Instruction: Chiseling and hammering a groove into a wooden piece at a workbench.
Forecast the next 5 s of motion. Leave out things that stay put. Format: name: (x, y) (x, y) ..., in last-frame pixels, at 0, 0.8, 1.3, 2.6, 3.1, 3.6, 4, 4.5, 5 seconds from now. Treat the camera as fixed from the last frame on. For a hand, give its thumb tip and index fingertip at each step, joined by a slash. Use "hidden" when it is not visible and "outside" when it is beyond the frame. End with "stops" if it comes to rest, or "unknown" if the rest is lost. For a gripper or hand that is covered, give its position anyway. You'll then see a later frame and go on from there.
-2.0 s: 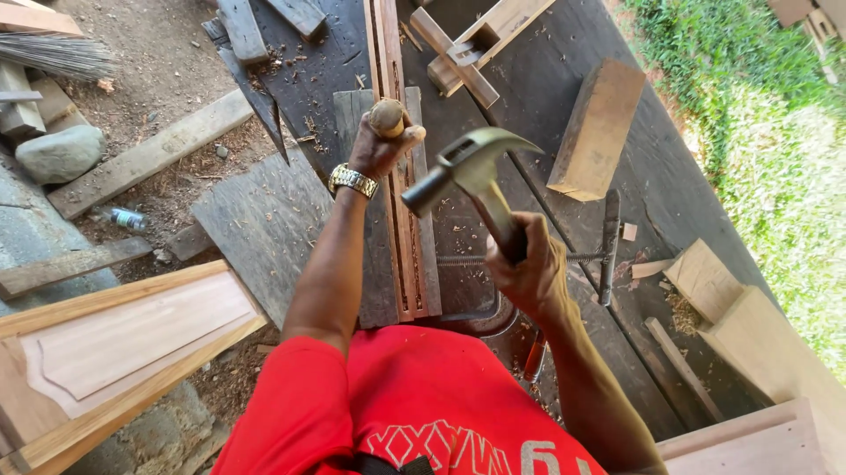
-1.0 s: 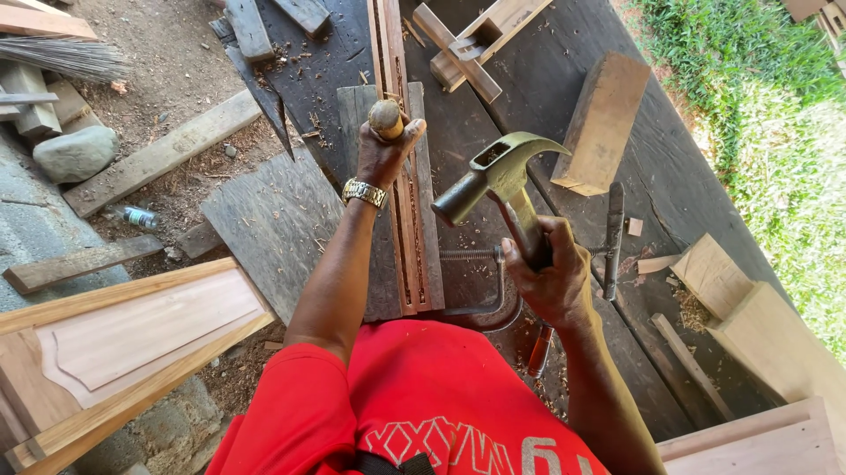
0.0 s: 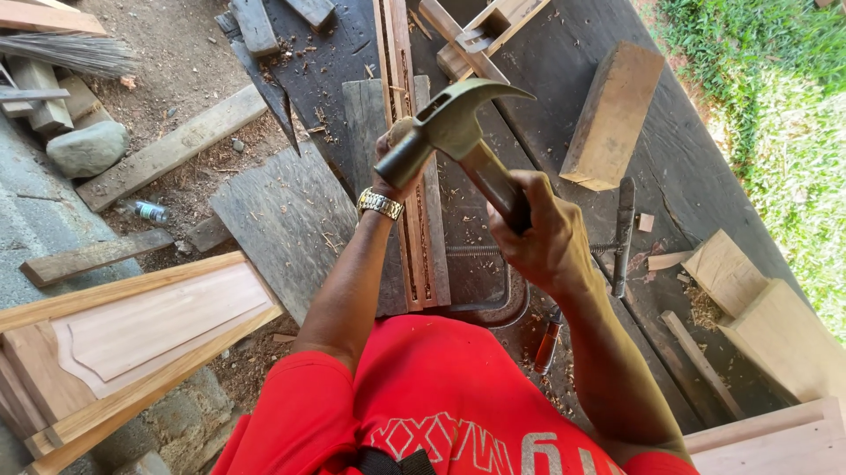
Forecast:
claw hammer with dark handle: (473, 153) (436, 155) (434, 153) (479, 173) (467, 162) (447, 158) (463, 159) (473, 176) (479, 174)
wooden-handled chisel: (402, 133) (411, 160) hidden (391, 121) hidden hidden hidden (406, 124) (392, 124)
left hand: (388, 132)/(401, 130) (440, 149)/(437, 142) (433, 142)/(427, 142) (426, 121)/(416, 123) (443, 155)/(435, 139) (447, 155)/(440, 153) (444, 163)/(441, 155) (433, 130)/(428, 125) (426, 124)/(418, 127)
right hand: (501, 206)/(512, 182) (484, 199)/(496, 180) (483, 194)/(490, 179) (508, 229)/(519, 207) (502, 220)/(513, 199) (494, 218)/(501, 195) (496, 209)/(509, 190) (504, 226)/(513, 208) (512, 228)/(519, 210)

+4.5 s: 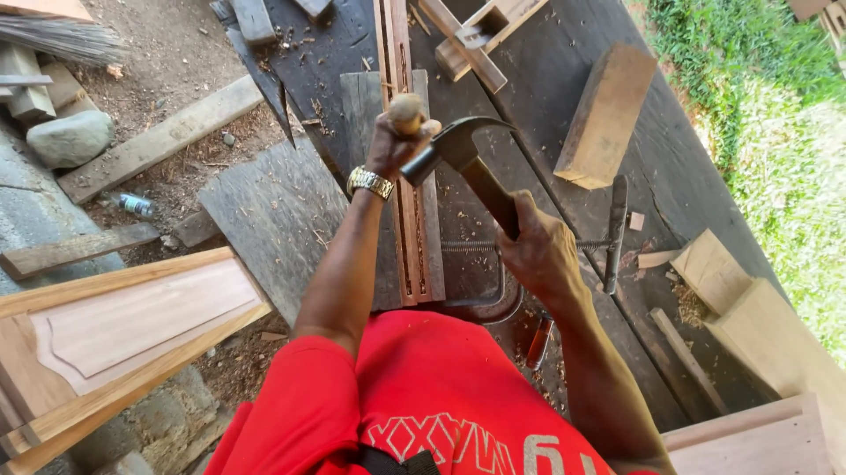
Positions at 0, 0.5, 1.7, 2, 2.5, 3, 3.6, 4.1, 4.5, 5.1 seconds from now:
claw hammer with dark handle: (473, 169) (480, 168) (478, 169) (470, 166) (438, 165) (467, 163) (454, 168) (495, 178) (495, 181) (490, 184)
wooden-handled chisel: (406, 117) (392, 118) (391, 127) (400, 140) hidden hidden hidden (389, 119) (395, 127) (395, 132)
left hand: (433, 124)/(428, 119) (426, 118)/(418, 121) (426, 126)/(417, 128) (417, 139)/(416, 132) (441, 150)/(435, 146) (449, 147)/(441, 148) (449, 156)/(441, 148) (426, 123)/(416, 124) (430, 127)/(420, 129) (431, 132)/(421, 134)
right hand: (504, 219)/(513, 202) (512, 222)/(519, 203) (513, 227)/(520, 203) (507, 222)/(516, 201) (493, 213)/(495, 196) (500, 207)/(512, 196) (501, 221)/(508, 201) (522, 234)/(528, 212) stops

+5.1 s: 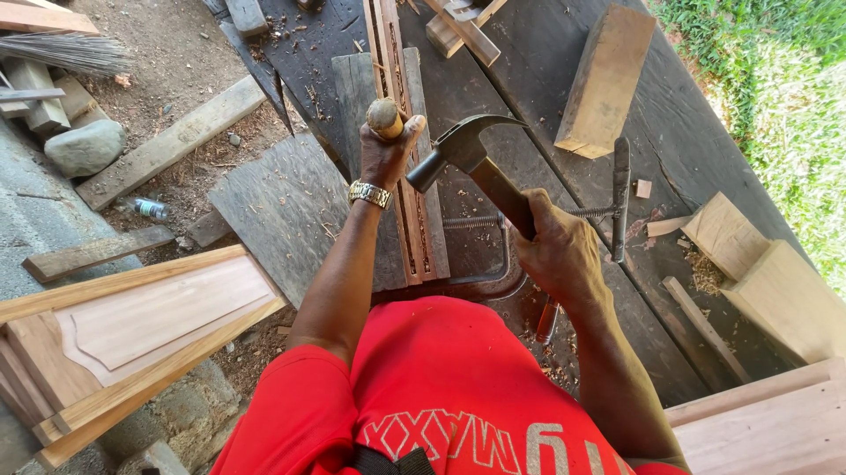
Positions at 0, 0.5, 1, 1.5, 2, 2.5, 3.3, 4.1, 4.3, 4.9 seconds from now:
claw hammer with dark handle: (481, 168) (459, 164) (434, 162) (440, 159) (443, 157) (471, 153) (487, 168) (466, 159) (436, 156) (438, 159)
wooden-handled chisel: (386, 121) (394, 140) (408, 151) (421, 163) (406, 141) (389, 116) (380, 128) hidden hidden hidden
left hand: (422, 119)/(413, 122) (407, 136)/(408, 127) (438, 150)/(436, 151) (443, 152)/(440, 150) (440, 140)/(435, 133) (405, 113)/(411, 117) (419, 126)/(408, 127) (418, 140)/(418, 138) (433, 148)/(428, 144) (432, 149)/(426, 146)
right hand: (517, 223)/(522, 198) (499, 214)/(507, 192) (489, 206)/(495, 191) (495, 198)/(504, 177) (493, 203)/(498, 183) (507, 209)/(510, 184) (515, 220)/(524, 193) (500, 206)/(509, 178) (489, 197)/(492, 181) (491, 200)/(496, 180)

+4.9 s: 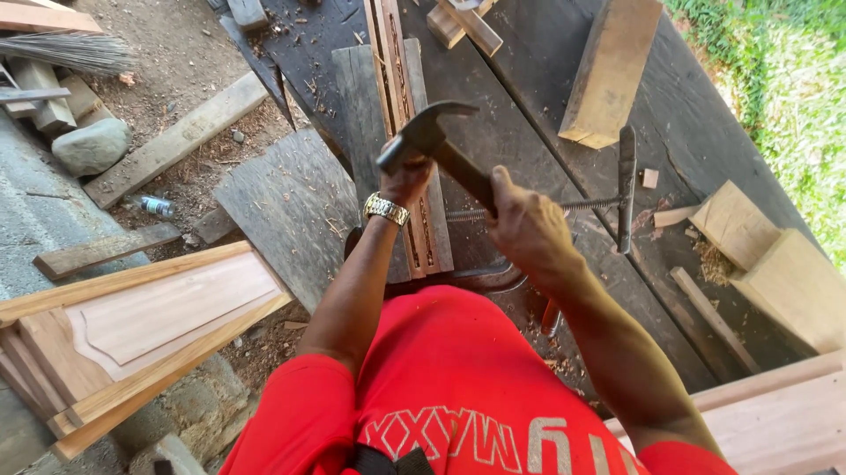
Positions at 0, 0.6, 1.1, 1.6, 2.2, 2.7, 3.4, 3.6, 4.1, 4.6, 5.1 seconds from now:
claw hammer with dark handle: (443, 153) (454, 158) (488, 167) (485, 165) (479, 168) (448, 161) (451, 159) (463, 158) (472, 180) (495, 168) (490, 173)
wooden-handled chisel: hidden (401, 143) (364, 130) (380, 130) (384, 137) hidden hidden hidden hidden (383, 125) (388, 131)
left hand: (438, 143)/(431, 140) (441, 147)/(430, 135) (398, 120)/(385, 122) (419, 128)/(408, 129) (421, 134)/(412, 136) (418, 158)/(415, 149) (442, 150)/(435, 143) (444, 151)/(435, 144) (447, 175)/(440, 173) (420, 125)/(410, 125) (425, 130)/(415, 132)
right hand: (497, 193)/(502, 173) (498, 213)/(506, 188) (509, 216)/(520, 190) (506, 217)/(517, 191) (508, 219)/(517, 190) (495, 204)/(497, 176) (500, 210)/(503, 190) (506, 205)/(509, 182) (512, 223)/(511, 196) (518, 221)/(526, 194) (518, 223)/(526, 196)

